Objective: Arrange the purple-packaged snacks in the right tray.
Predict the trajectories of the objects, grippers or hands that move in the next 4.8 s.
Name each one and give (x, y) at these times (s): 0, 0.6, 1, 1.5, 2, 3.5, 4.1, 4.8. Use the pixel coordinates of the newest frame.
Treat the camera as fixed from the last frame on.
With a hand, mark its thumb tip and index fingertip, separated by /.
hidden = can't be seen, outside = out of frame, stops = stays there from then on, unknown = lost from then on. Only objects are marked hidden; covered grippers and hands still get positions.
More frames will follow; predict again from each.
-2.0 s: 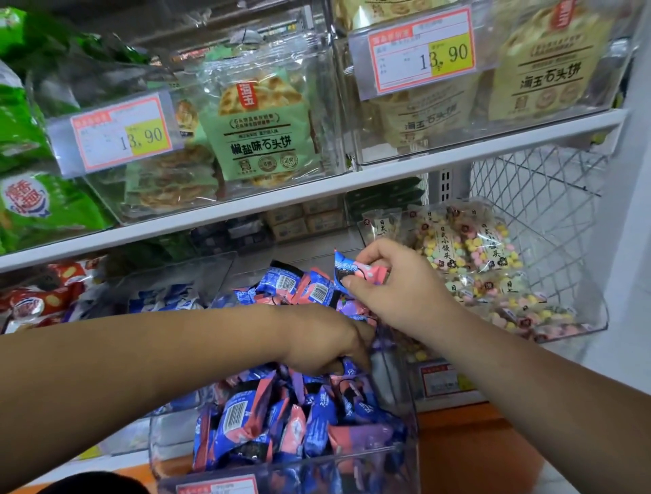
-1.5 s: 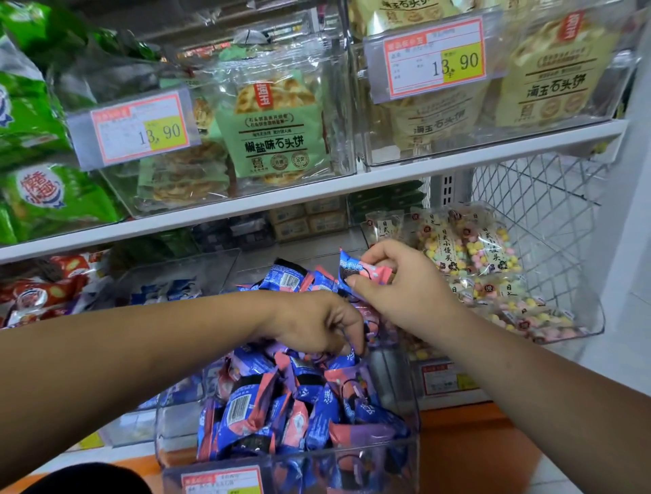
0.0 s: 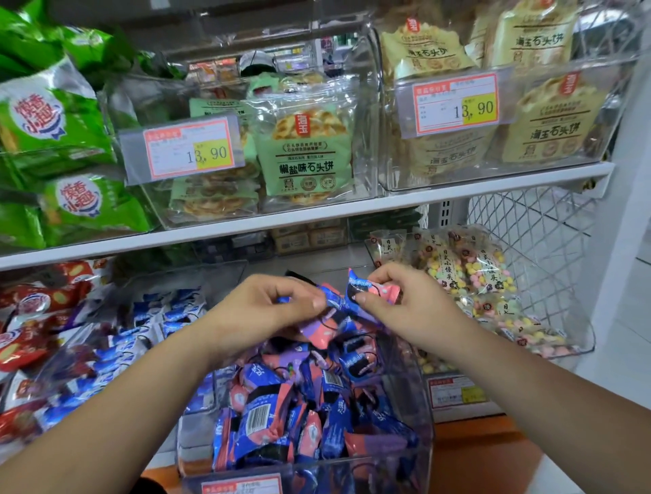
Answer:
blue and pink snack packet: (372, 290) (361, 286) (359, 288) (347, 288) (346, 287) (393, 268) (389, 269) (396, 270)
blue, pink and purple snack packet: (325, 320) (330, 314) (329, 298) (321, 307) (337, 302) (391, 282) stops
blue, pink and purple snack packet: hidden hidden hidden hidden hidden (347, 328) (351, 331) (370, 364)
left hand: (318, 312)/(322, 312) (317, 332)/(320, 306) (311, 318)/(324, 279) (321, 336)/(322, 299) (330, 329)/(323, 295) (348, 337)/(349, 297) (347, 343)/(358, 316) (364, 380)/(354, 360)
right hand: (357, 294)/(365, 289) (353, 289)/(355, 283) (366, 281)/(355, 283) (359, 288)/(348, 289) (327, 333)/(343, 295) (376, 293)/(396, 275) stops

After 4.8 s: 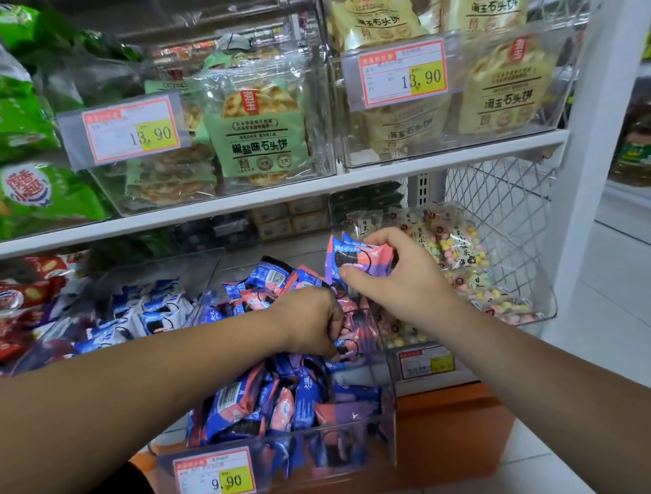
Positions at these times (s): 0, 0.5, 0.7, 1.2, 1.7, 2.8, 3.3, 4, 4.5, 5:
blue and pink snack packet: (362, 247) (331, 269) (315, 279) (339, 320) (343, 347) hidden hidden hidden hidden hidden
blue, pink and purple snack packet: (358, 261) (335, 277) (317, 287) (341, 325) (345, 356) hidden hidden hidden hidden hidden
blue, pink and purple snack packet: (344, 341) (319, 293) (318, 299) (340, 332) (347, 367) hidden hidden hidden hidden hidden
blue and purple cookie packet: (356, 393) (356, 393) (356, 393) (356, 393) (356, 393) (356, 393) (353, 391) (339, 368) (329, 308) (340, 285)
left hand: (339, 357)/(328, 339) (312, 324)/(317, 237) (314, 328)/(327, 266) (338, 361)/(353, 310) (336, 384)/(349, 342) (346, 396)/(356, 383) (335, 390)/(343, 381) (324, 374)/(328, 352) (323, 347)/(301, 329) (349, 400)/(362, 374)
right hand: (344, 271)/(363, 250) (324, 303)/(328, 266) (313, 320)/(310, 276) (335, 341)/(341, 317) (343, 299)/(339, 307) (343, 298)/(339, 289) (345, 299)/(343, 301) (343, 300)/(343, 306) (343, 307)/(332, 284) (340, 288)/(328, 266)

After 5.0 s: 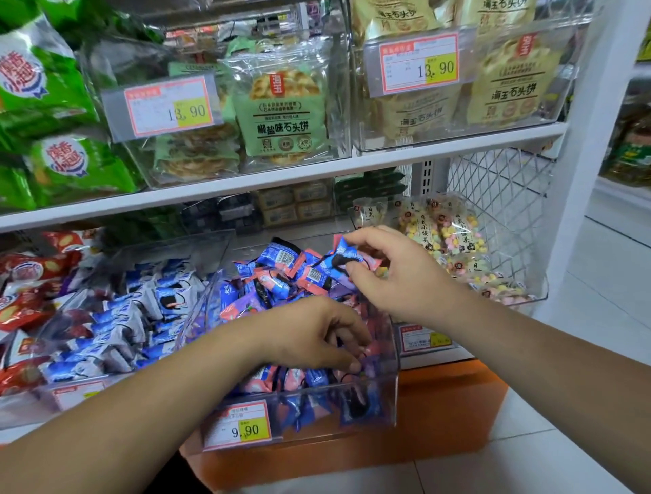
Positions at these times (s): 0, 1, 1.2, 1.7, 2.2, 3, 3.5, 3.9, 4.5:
blue and purple cookie packet: (352, 260) (352, 358) (352, 363) (359, 369) (359, 369) hidden hidden hidden hidden
blue, pink and purple snack packet: hidden (303, 359) (301, 352) (331, 338) (322, 303) (355, 363) stops
blue and purple cookie packet: hidden hidden hidden hidden (310, 368) (311, 373) (309, 339) (322, 311) (338, 297)
left hand: (356, 366)/(367, 344) (280, 353)/(298, 341) (281, 347)/(296, 334) (312, 334)/(318, 326) (315, 321)/(321, 297) (306, 353)/(319, 350) (306, 305)/(298, 310) (309, 282)/(295, 304) (280, 292)/(280, 298)
right hand: (351, 264)/(340, 244) (353, 363)/(359, 341) (358, 369)/(352, 345) (347, 332)/(335, 309) (330, 299)/(339, 273) (378, 341)/(345, 365) (323, 331)/(319, 305) (324, 308)/(319, 294) (323, 301)/(338, 291)

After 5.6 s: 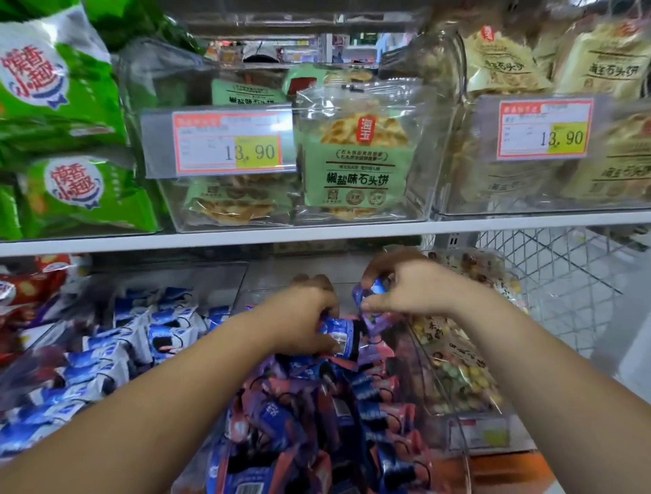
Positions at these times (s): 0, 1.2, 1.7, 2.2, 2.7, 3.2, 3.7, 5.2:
blue and purple cookie packet: (374, 301) (383, 284) (352, 311) hidden hidden hidden hidden hidden
blue and pink snack packet: (339, 337) (348, 324) (340, 319) (368, 330) (361, 333) hidden hidden hidden
blue and pink barcode packet: (367, 378) (367, 378) (367, 378) (367, 378) (354, 384) (344, 345) (355, 336) hidden
left hand: (337, 346)/(331, 321) (350, 353)/(348, 322) (335, 323)/(335, 313) (362, 334)/(358, 326) (349, 381)/(338, 355) (345, 301)/(349, 327) (355, 334)/(350, 317) (307, 314)/(308, 311)
right hand: (360, 306)/(364, 289) (389, 281)/(382, 263) (367, 303)/(358, 300) (376, 315)/(370, 303) (371, 315)/(367, 311) (355, 330)/(349, 307) (371, 329)/(355, 306) (339, 344)/(332, 297)

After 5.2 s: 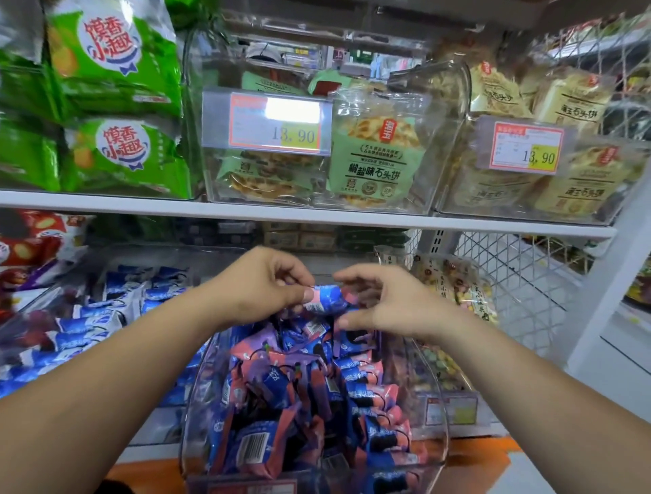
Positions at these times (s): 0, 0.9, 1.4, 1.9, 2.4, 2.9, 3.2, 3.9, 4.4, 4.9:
blue, pink and purple snack packet: (328, 299) (346, 305) (349, 325) (355, 347) (354, 350) hidden hidden hidden hidden hidden
blue and pink snack packet: hidden hidden (308, 300) (301, 305) (346, 287) (361, 322) (362, 332) (365, 361) (363, 366) hidden
blue, pink and purple snack packet: hidden hidden hidden hidden hidden hidden hidden (301, 331) (326, 319) (366, 307)
left hand: (309, 295)/(309, 291) (329, 309)/(333, 278) (301, 294)/(314, 274) (287, 299)/(301, 286) (329, 292)/(332, 283) (340, 299)/(343, 308) (337, 319)/(337, 318) (293, 315)/(297, 318) (316, 324)/(322, 305) (324, 357)/(329, 334)
right hand: (337, 323)/(331, 282) (346, 337)/(348, 260) (352, 334)/(348, 309) (358, 362)/(357, 330) (342, 330)/(343, 263) (368, 331)/(366, 309) (366, 334)/(364, 301) (362, 361)/(356, 339) (338, 337)/(336, 310) (366, 317)/(370, 277)

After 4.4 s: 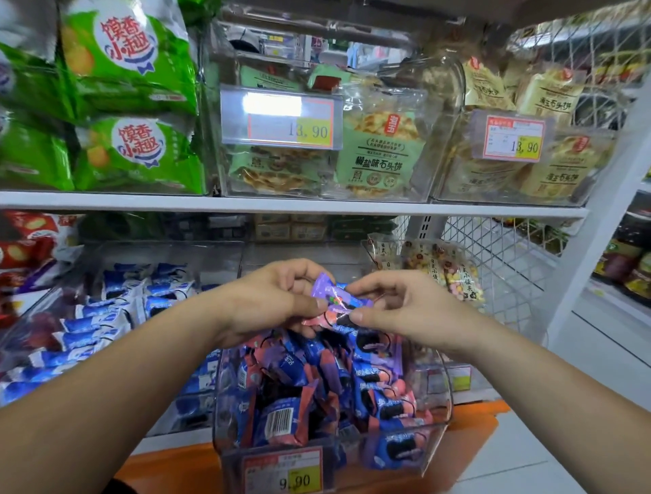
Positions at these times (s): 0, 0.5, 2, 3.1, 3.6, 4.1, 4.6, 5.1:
blue, pink and purple snack packet: (336, 304) (372, 290) hidden hidden hidden hidden hidden hidden
blue and purple cookie packet: hidden hidden (362, 308) (383, 375) (390, 376) stops
blue and pink barcode packet: (283, 420) (283, 420) (283, 420) (286, 421) (374, 320) (378, 303) (374, 312) (386, 360)
left hand: (326, 308)/(329, 291) (334, 338)/(338, 317) (352, 318)/(354, 300) (298, 412)/(316, 381) (361, 301)/(360, 304) (375, 325)/(379, 306) (363, 319)/(362, 309) (355, 376)/(363, 344)
right hand: (348, 319)/(344, 295) (372, 300)/(374, 262) (360, 337)/(374, 336) (369, 362)/(371, 346) (385, 328)/(377, 308) (405, 280)/(392, 297) (399, 315)/(386, 303) (388, 366)/(384, 345)

